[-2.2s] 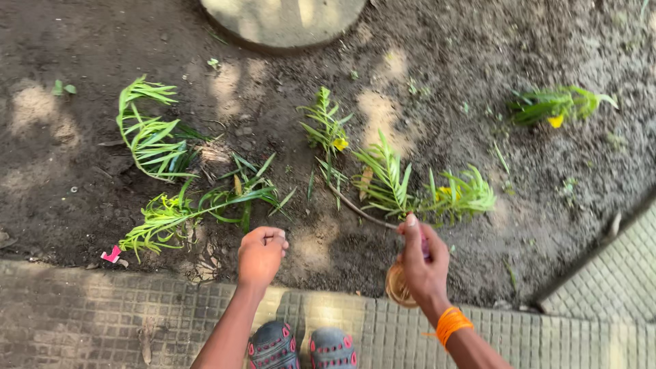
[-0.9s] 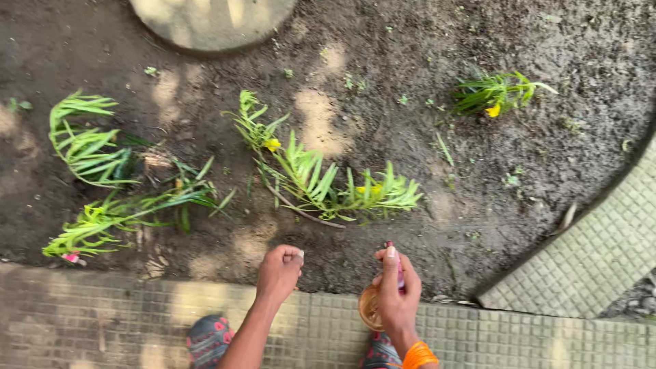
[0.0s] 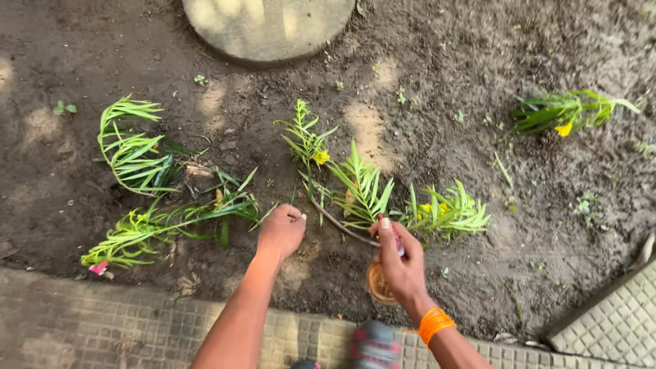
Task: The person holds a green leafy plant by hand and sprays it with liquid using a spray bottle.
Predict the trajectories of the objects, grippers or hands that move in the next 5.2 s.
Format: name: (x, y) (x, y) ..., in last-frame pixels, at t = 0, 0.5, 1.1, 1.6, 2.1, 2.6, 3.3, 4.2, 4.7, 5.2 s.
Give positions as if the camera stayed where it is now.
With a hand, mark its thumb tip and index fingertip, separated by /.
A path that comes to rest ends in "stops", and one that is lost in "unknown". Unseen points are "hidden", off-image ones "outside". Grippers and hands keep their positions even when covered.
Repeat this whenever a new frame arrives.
amber spray bottle with pink nozzle: (383, 275) (356, 239) (364, 215) (336, 194) (321, 184) (291, 194) (287, 194) (283, 208) stops
green leafy plant stem with yellow flower: (306, 140) (306, 140) (306, 140) (306, 140) (304, 122) (288, 128) (285, 125) (284, 131) stops
left hand: (304, 218)/(298, 219) (315, 156)/(300, 156) (310, 159)/(294, 155) (330, 116)/(300, 88) (302, 129)/(301, 130) (293, 141)/(294, 136) (249, 110)/(285, 131) (274, 145)/(286, 139) (272, 158)/(279, 137) (269, 160)/(280, 138)
right hand: (384, 226)/(372, 236) (355, 194)/(345, 203) (364, 173)/(353, 184) (334, 148)/(329, 170) (316, 132)/(309, 147) (299, 138)/(288, 163) (288, 140)/(281, 166) (282, 150)/(279, 182) (281, 153)/(278, 184) (270, 152)/(273, 182)

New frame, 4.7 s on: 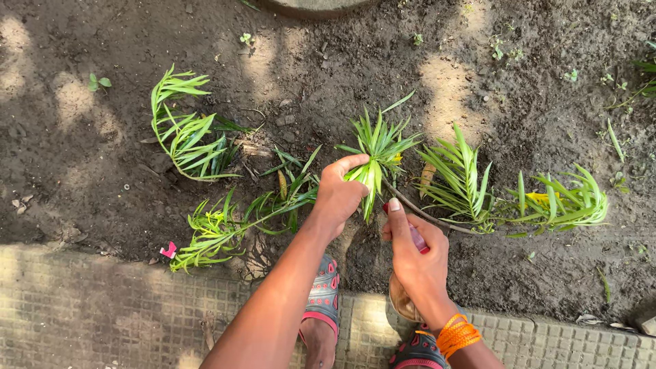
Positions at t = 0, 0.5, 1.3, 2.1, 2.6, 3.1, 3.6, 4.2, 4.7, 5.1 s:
amber spray bottle with pink nozzle: (403, 279) (401, 277) (402, 277) (402, 270) (400, 269) (398, 266) (397, 263) (398, 261) (395, 257) (395, 247)
green leafy plant stem with yellow flower: (377, 156) (379, 156) (383, 153) (389, 146) (386, 145) (386, 144) (383, 143) (383, 140) (387, 135) (392, 132)
left hand: (367, 191)/(369, 158) (364, 193)/(372, 162) (369, 187)/(377, 165) (363, 195)/(383, 159) (368, 192)/(378, 161) (370, 196)/(377, 160) (373, 184)/(378, 161) (371, 182)/(374, 159) (371, 168)/(376, 149) (383, 160)/(378, 145)
right hand: (393, 208)/(387, 237) (383, 210)/(381, 235) (387, 209)/(385, 232) (385, 204)/(384, 229) (383, 203)/(384, 227) (384, 194)/(382, 215) (390, 192)/(384, 218) (390, 190)/(386, 216) (399, 192)/(382, 202) (409, 189)/(389, 203)

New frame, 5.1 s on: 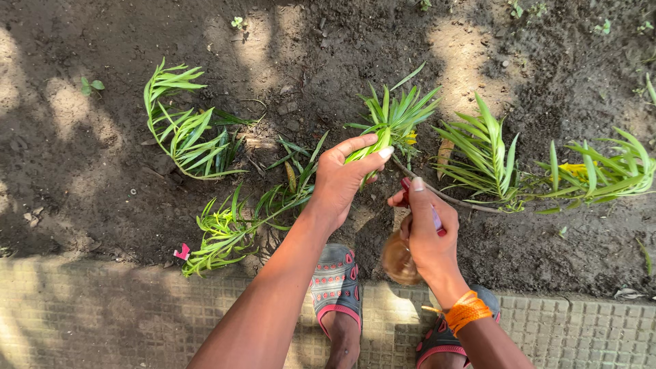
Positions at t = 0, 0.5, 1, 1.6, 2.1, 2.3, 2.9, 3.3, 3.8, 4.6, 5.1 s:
amber spray bottle with pink nozzle: (405, 251) (405, 247) (407, 250) (409, 252) (411, 251) (410, 252) (419, 252) (423, 249) (431, 242) (437, 220) (433, 207)
green leafy plant stem with yellow flower: (393, 126) (393, 128) (394, 127) (395, 126) (395, 123) (397, 122) (398, 120) (401, 115) (405, 113) (394, 77) (373, 87)
left hand: (386, 155)/(380, 138) (375, 157)/(375, 144) (368, 145)/(375, 145) (364, 148)/(364, 143) (369, 148)/(370, 138) (373, 145)/(370, 132) (370, 137)/(375, 129) (372, 133)/(375, 124) (364, 125)/(366, 115) (388, 96)/(364, 88) (378, 99)/(370, 102)
right hand: (416, 186)/(395, 202) (398, 189)/(391, 201) (396, 188)/(390, 205) (390, 190)/(389, 208) (399, 183)/(394, 199) (392, 188)/(390, 208) (413, 179)/(408, 199) (423, 178)/(415, 193) (434, 177)/(422, 191) (444, 165)/(431, 175) (434, 157)/(421, 174)

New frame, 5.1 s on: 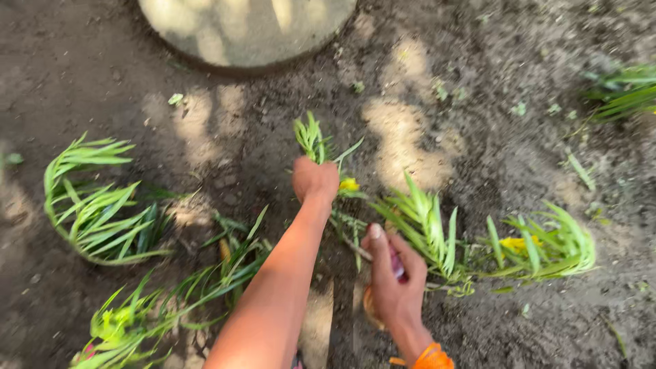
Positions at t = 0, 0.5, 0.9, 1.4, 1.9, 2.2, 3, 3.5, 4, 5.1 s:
amber spray bottle with pink nozzle: (379, 293) (363, 307) (346, 304) (338, 290) (350, 297) (340, 296) (346, 297) (370, 305) (390, 318) (397, 318)
green leafy plant stem with yellow flower: (322, 156) (315, 192) (306, 199) (301, 201) (300, 182) (303, 176) (306, 162) (310, 166) (312, 179) (318, 170)
left hand: (327, 169)/(321, 171) (312, 193)/(327, 188) (298, 199)/(315, 194) (290, 198)/(308, 191) (298, 178)/(317, 176) (306, 175)/(315, 174) (330, 192)/(325, 172) (330, 177)/(331, 175) (328, 188)/(331, 189) (334, 179)/(333, 180)
right hand: (377, 233)/(366, 251) (348, 236)/(344, 257) (330, 233)/(328, 259) (320, 219)/(320, 245) (322, 209)/(326, 242) (313, 201)/(321, 229) (336, 193)/(332, 223) (346, 201)/(347, 237) (364, 220)/(364, 253) (365, 234)/(369, 262)

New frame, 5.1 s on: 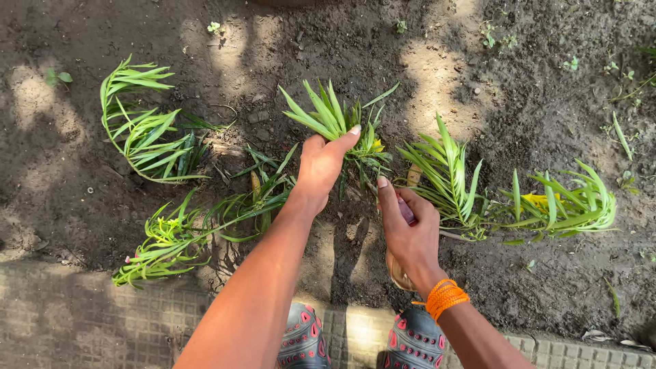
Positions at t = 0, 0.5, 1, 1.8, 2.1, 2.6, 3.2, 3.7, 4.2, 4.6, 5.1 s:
amber spray bottle with pink nozzle: (400, 254) (401, 249) (402, 207) (409, 210) (405, 213) (398, 217) (397, 218) (393, 220) (392, 224) (386, 221) (380, 212)
green leafy plant stem with yellow flower: (341, 123) (346, 116) (350, 112) (340, 115) (344, 119) (349, 119) stops
left hand: (355, 132)/(353, 133) (360, 128)/(356, 124) (365, 139)/(343, 125) (357, 129)/(346, 132) (354, 125)/(360, 130) (356, 113)/(367, 117) (360, 116)/(363, 115) (360, 115)/(368, 118) (354, 115)/(363, 118) (353, 112)/(367, 120) (354, 117)/(369, 126)
right hand: (380, 182)/(380, 208) (390, 178)/(385, 199) (395, 136)/(390, 160) (405, 143)/(395, 167) (401, 148)/(390, 169) (393, 154)/(385, 176) (396, 149)/(383, 160) (401, 155)/(387, 166) (394, 158)/(383, 183) (377, 150)/(371, 174) (380, 147)/(372, 169)

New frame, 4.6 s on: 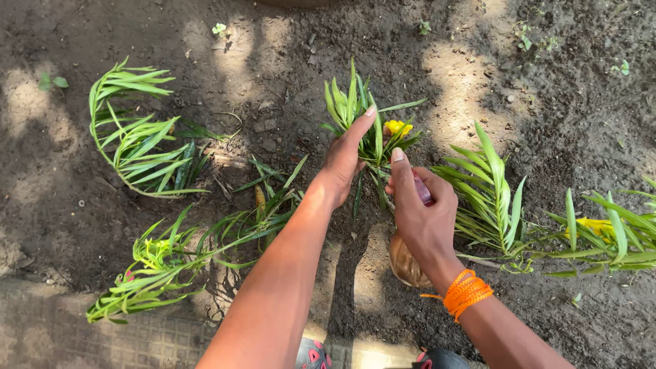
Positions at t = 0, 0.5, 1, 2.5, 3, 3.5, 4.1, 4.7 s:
amber spray bottle with pink nozzle: (409, 249) (402, 237) (407, 255) (403, 250) (408, 269) (405, 259) (411, 274) (417, 274)
green leafy plant stem with yellow flower: (367, 123) (366, 126) (367, 126) (367, 128) (365, 132) (367, 136) (374, 126) (369, 101)
left hand: (370, 111)/(386, 124) (371, 117)/(389, 131) (372, 116)/(391, 134) (360, 110)/(393, 132) (358, 108)/(383, 120) (361, 114)/(380, 125) (406, 162)/(398, 143) (400, 141)/(394, 159)
right hand: (399, 158)/(391, 188) (404, 153)/(393, 181) (402, 167)/(392, 196) (403, 169)/(394, 192) (412, 187)/(401, 217) (420, 182)/(404, 210) (420, 192)/(405, 218) (433, 195)/(413, 216)

